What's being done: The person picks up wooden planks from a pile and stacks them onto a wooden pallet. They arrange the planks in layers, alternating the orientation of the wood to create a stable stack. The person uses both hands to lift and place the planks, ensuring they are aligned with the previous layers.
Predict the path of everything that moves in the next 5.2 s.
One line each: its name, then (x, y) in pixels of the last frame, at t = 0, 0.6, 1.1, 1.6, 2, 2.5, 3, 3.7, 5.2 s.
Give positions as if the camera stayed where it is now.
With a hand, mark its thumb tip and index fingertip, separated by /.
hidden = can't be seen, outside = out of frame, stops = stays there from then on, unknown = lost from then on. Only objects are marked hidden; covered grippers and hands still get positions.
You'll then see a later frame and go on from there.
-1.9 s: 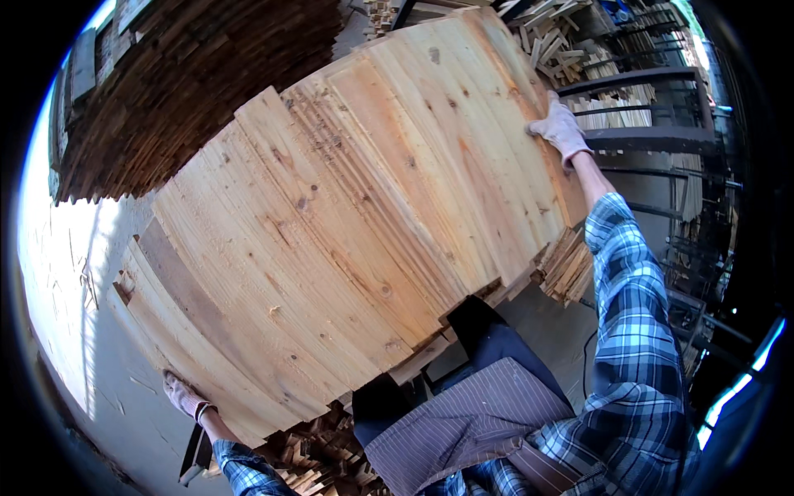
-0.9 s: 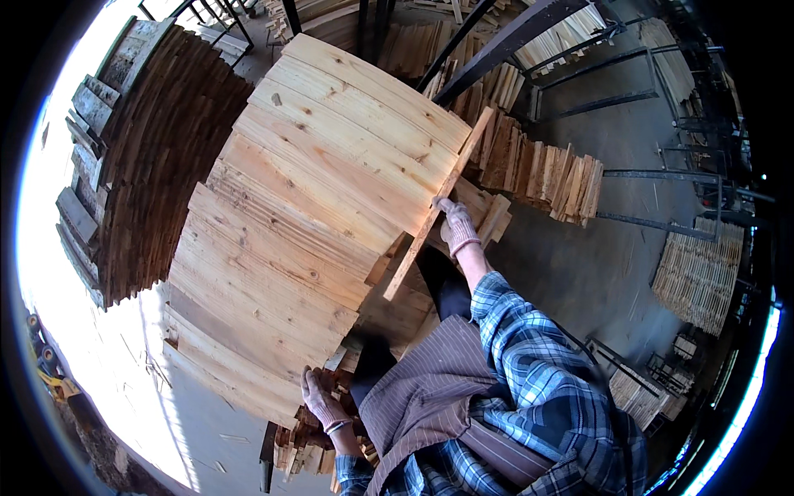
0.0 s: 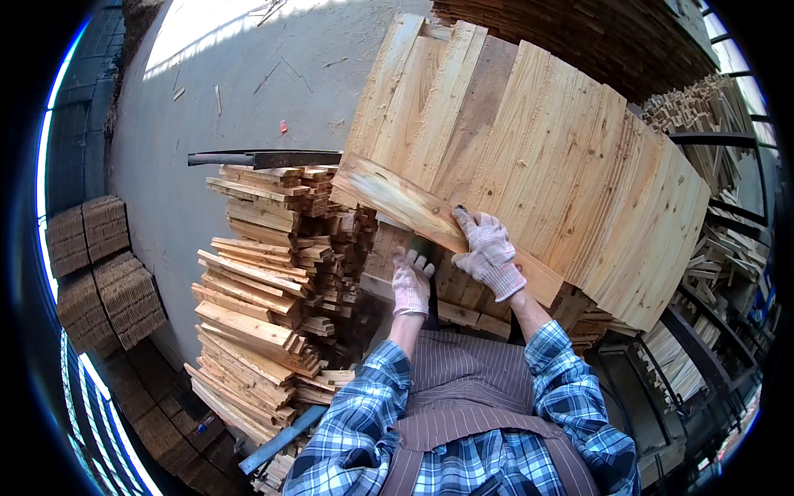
wooden plank with grey stain: (440, 223) (436, 191) (431, 193) (431, 196) (417, 173) stops
bundle of wooden planks: hidden hidden hidden hidden (237, 329) (231, 329) (280, 365) (361, 189) (411, 175)
left hand: (393, 248)/(409, 248) (391, 227)/(360, 202) (381, 207)/(349, 197) (395, 256)/(384, 250) (351, 355)/(353, 363) (292, 323)/(282, 347) (345, 361)/(366, 341) (375, 212)/(355, 193) (393, 182)/(389, 175)
right hand: (457, 258)/(458, 210) (457, 231)/(462, 185) (459, 233)/(460, 184) (446, 213)/(438, 170) (383, 271)/(369, 236) (312, 296)/(303, 277) (312, 347)/(312, 334) (386, 260)/(398, 172) (492, 43)/(512, 40)

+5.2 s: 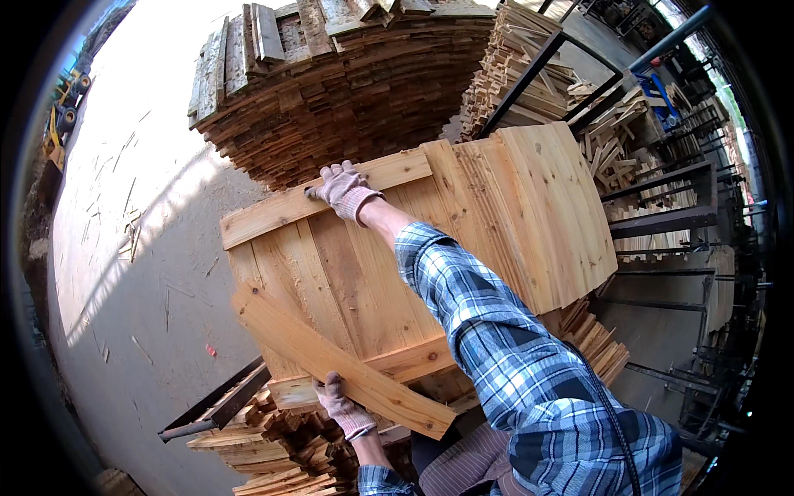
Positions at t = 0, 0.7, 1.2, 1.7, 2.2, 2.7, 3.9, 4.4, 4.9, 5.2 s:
bundle of wooden planks: (337, 362) (366, 274) (359, 273) (357, 269) (370, 261) (361, 270) (350, 264) (324, 263) (339, 263) (367, 258)
knotty wooden plank: hidden hidden (428, 243) (402, 249) (503, 175) (508, 145) stops
orange-toned wooden plank: hidden hidden hidden hidden hidden hidden (539, 253) (565, 283) (559, 285) (547, 292)
left hand: (329, 376)/(322, 371) (385, 311)/(345, 286) (401, 303)/(354, 301) (379, 300)/(382, 305) (408, 302)/(379, 299) (397, 307)/(381, 308) (407, 325)/(357, 306) (362, 332)/(345, 315) (389, 327)/(354, 314) (395, 318)/(348, 312)
right hand: (310, 196)/(323, 175) (360, 272)/(370, 245) (409, 263)/(420, 217) (391, 272)/(391, 242) (513, 210)/(496, 169) (486, 150)/(484, 142) (538, 275)/(520, 237) (536, 293)/(526, 282) (548, 291)/(529, 285) (546, 311)/(524, 279)

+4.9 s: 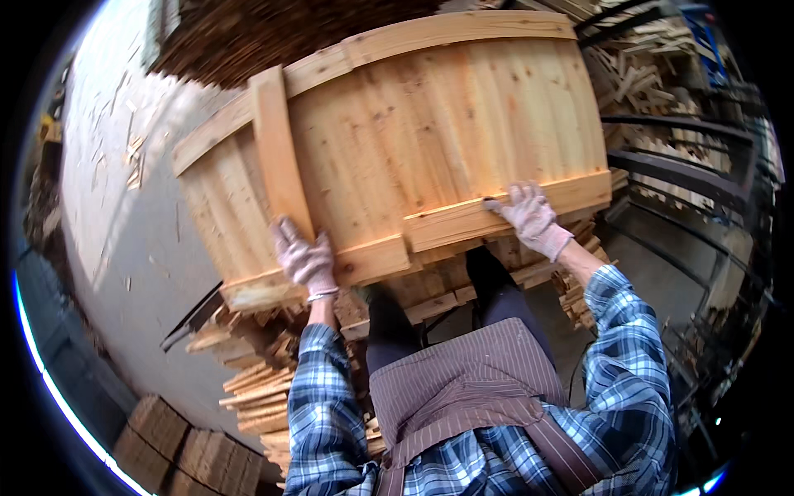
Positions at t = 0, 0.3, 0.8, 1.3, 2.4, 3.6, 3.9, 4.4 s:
wooden plank with grey stain: (340, 269) (340, 269) (322, 267) (314, 272) (292, 277) stops
bundle of wooden planks: (283, 167) (311, 159) (321, 174) (321, 174) (215, 219) (213, 246) stops
orange-toned wooden plank: (511, 211) (491, 216) (492, 216) (496, 214) (508, 213) (489, 217) hidden hidden
left hand: (322, 232)/(279, 223) (318, 225)/(273, 221) (244, 285)/(226, 286) (237, 278)/(213, 285) (242, 252)/(206, 245) (352, 366)/(344, 366) (376, 417)/(385, 422) (391, 474)/(395, 456)
right hand: (510, 211)/(485, 200) (505, 234)/(480, 192) (496, 220)/(472, 186) (492, 220)/(469, 190) (507, 213)/(490, 180) (403, 202)/(383, 171) (306, 342)/(288, 332) (312, 406)/(306, 395)

